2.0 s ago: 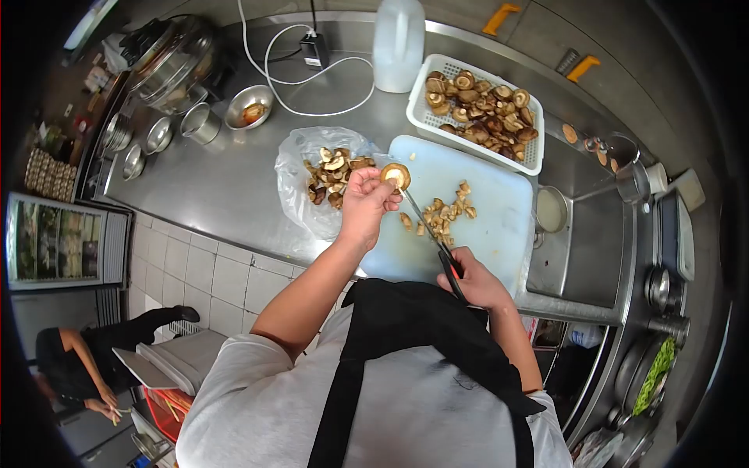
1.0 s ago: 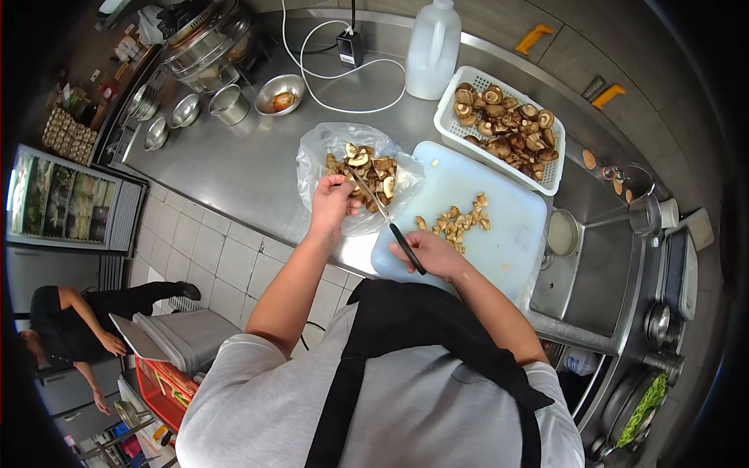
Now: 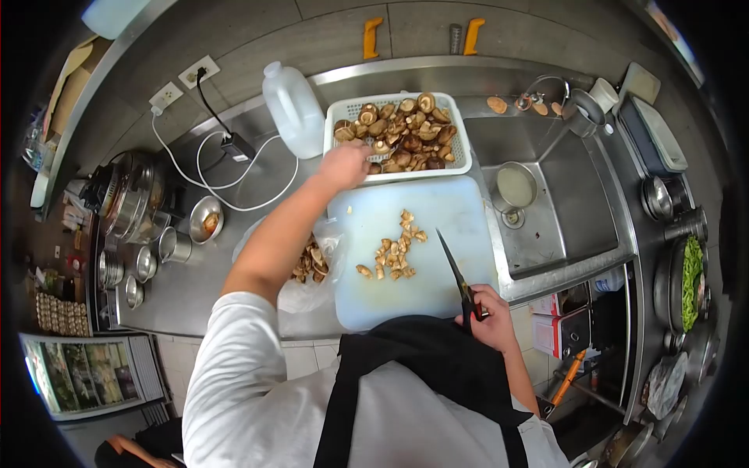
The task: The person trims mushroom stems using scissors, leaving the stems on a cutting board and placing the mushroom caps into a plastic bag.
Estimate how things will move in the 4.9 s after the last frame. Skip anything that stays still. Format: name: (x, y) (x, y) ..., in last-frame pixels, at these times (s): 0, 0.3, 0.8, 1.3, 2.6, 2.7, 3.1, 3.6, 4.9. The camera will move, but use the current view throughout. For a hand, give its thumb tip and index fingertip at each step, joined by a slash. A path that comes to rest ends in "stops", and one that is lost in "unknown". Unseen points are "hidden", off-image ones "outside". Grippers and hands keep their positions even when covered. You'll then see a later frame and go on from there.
black and red kitchen scissors: (460, 281) (463, 275) (438, 259) (439, 260) (435, 267) (433, 268) (431, 279) (432, 277) (442, 269)
brown shiitake mushroom: (373, 168) (374, 177) (377, 201) (380, 219) (386, 223) (389, 223) (385, 228) (388, 231) (380, 243)
left hand: (367, 167)/(370, 155) (377, 172)/(376, 165) (366, 203)/(378, 190) (374, 223)/(377, 203) (374, 224)/(384, 210) (378, 228)/(385, 212) (372, 229)/(381, 214) (376, 231)/(384, 217) (381, 243)/(383, 234)
right hand: (460, 316)/(473, 309) (457, 312)/(468, 308) (452, 297)/(468, 284) (463, 295)/(478, 272) (446, 311)/(469, 288) (443, 311)/(466, 291) (434, 311)/(443, 310) (453, 302)/(443, 311) (454, 309)/(475, 280)

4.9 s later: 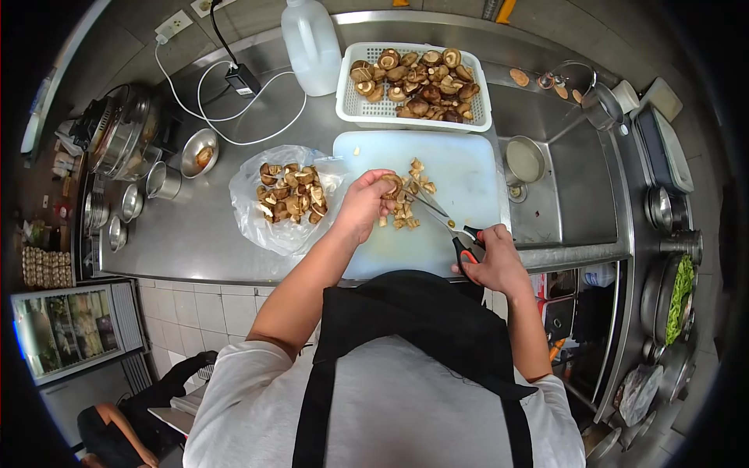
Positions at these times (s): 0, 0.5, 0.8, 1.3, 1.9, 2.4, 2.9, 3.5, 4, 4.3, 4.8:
black and red kitchen scissors: (452, 223) (379, 224) (342, 225) (329, 226) (391, 216) (491, 252) (472, 234) (445, 214) stops
brown shiitake mushroom: (390, 186) (306, 189) (287, 197) (288, 198) hidden hidden hidden hidden hidden hidden hidden
brown shiitake mushroom: (365, 87) (365, 87) (365, 87) (365, 87) (365, 87) (371, 82) (377, 76) (405, 153) (401, 159) stops
left hand: (391, 186)/(394, 177) (304, 191)/(296, 189) (285, 203)/(276, 201) (283, 203)/(277, 202) (281, 187)/(273, 180) (366, 91)/(362, 85) (375, 79)/(372, 72) (407, 156)/(399, 140) (388, 149)/(400, 153) (389, 154)/(395, 150) (390, 156)/(399, 149)
right hand: (459, 268)/(483, 241) (401, 268)/(411, 253) (356, 261)/(377, 252) (338, 254)/(354, 252) (400, 252)/(423, 247) (461, 286)/(477, 267) (457, 270)/(472, 264) (440, 267)/(464, 248) (449, 266)/(475, 246) (446, 264)/(474, 244) (452, 263)/(476, 238)

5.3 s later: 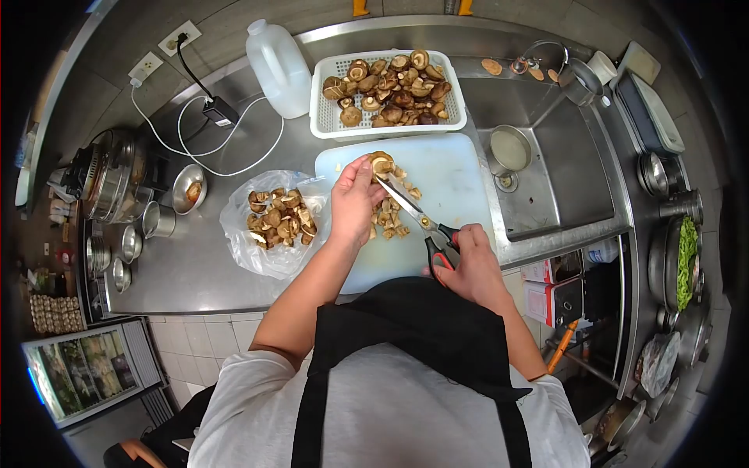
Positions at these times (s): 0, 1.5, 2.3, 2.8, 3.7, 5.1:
black and red kitchen scissors: (425, 221) (429, 225) (434, 218) (395, 229) (312, 246) (476, 240)
brown shiitake mushroom: (380, 165) (380, 177) (351, 184) (307, 194) (280, 218) hidden
left hand: (366, 164)/(375, 159) (369, 179)/(369, 168) (350, 186)/(345, 168) (304, 197)/(298, 190) (272, 223)/(269, 224) (357, 115)/(348, 105)
right hand: (433, 267)/(459, 241) (448, 253)/(440, 266) (434, 262)/(451, 249) (415, 280)/(425, 253) (322, 267)/(342, 272) (452, 286)/(461, 269)

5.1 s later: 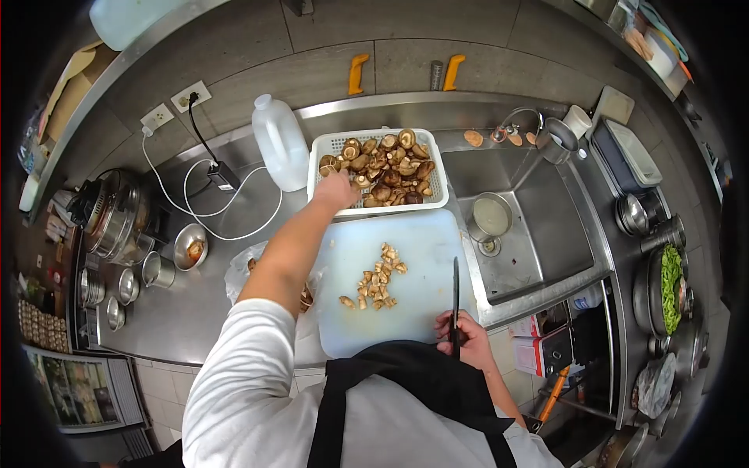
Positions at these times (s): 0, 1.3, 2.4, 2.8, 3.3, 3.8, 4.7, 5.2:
black and red kitchen scissors: (455, 309) (402, 300) (407, 300) (410, 302) (403, 302) (404, 307) (404, 301) (335, 304)
brown shiitake mushroom: hidden (354, 259) (350, 275) (353, 259) (366, 259) (364, 263) (334, 266) (290, 281)
left hand: (350, 194)/(342, 184) (344, 251)/(362, 252) (344, 258)/(361, 267) (339, 253)/(355, 245) (360, 262)/(364, 245) (355, 267)/(363, 248) (333, 268)/(326, 262) (288, 284)/(279, 281)
right hand: (435, 349)/(443, 334) (423, 331)/(437, 312) (433, 329)/(444, 312) (423, 338)/(444, 312) (409, 335)/(421, 334) (427, 326)/(417, 338) (412, 336)/(424, 317) (346, 333)/(359, 327)

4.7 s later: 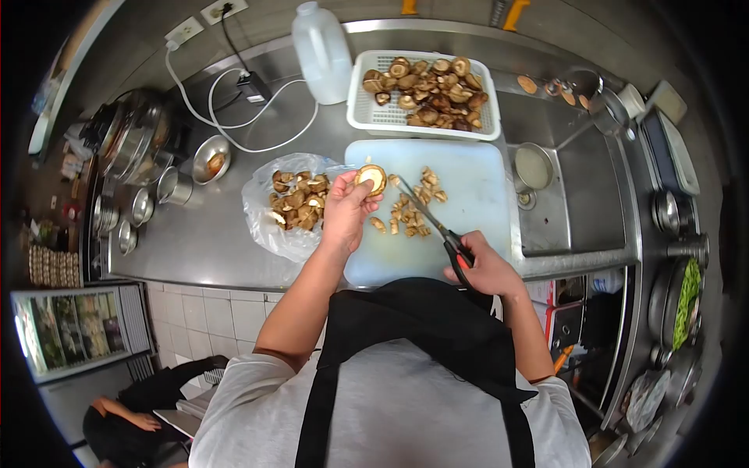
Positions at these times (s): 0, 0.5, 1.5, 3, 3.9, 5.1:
black and red kitchen scissors: (442, 230) (366, 223) (350, 232) (370, 215) (356, 217) (445, 227)
brown shiitake mushroom: (371, 180) (318, 192) (292, 202) hidden hidden hidden
left hand: (370, 181)/(362, 175) (316, 195)/(306, 192) (290, 209)/(282, 198) (311, 233)/(300, 218) (309, 307)/(293, 295) (331, 288)/(324, 289)
right hand: (446, 271)/(461, 252) (375, 257)/(389, 252) (363, 266)/(379, 256) (376, 231)/(391, 231) (368, 226)/(376, 241) (446, 264)/(442, 254)

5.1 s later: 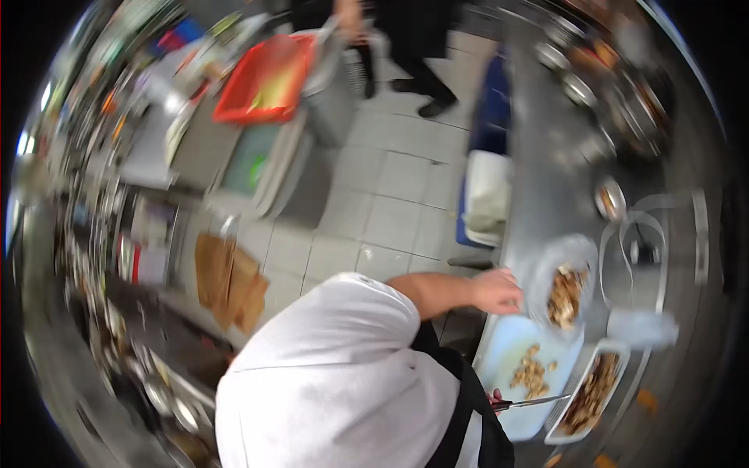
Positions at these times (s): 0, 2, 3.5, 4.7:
left hand: (512, 312)/(511, 303) (141, 171)/(142, 167) (141, 185)/(142, 182) (142, 186)/(143, 182)
right hand: (486, 399)/(492, 394) (200, 256)/(206, 262) (159, 283)/(164, 285) (182, 304)/(187, 306)

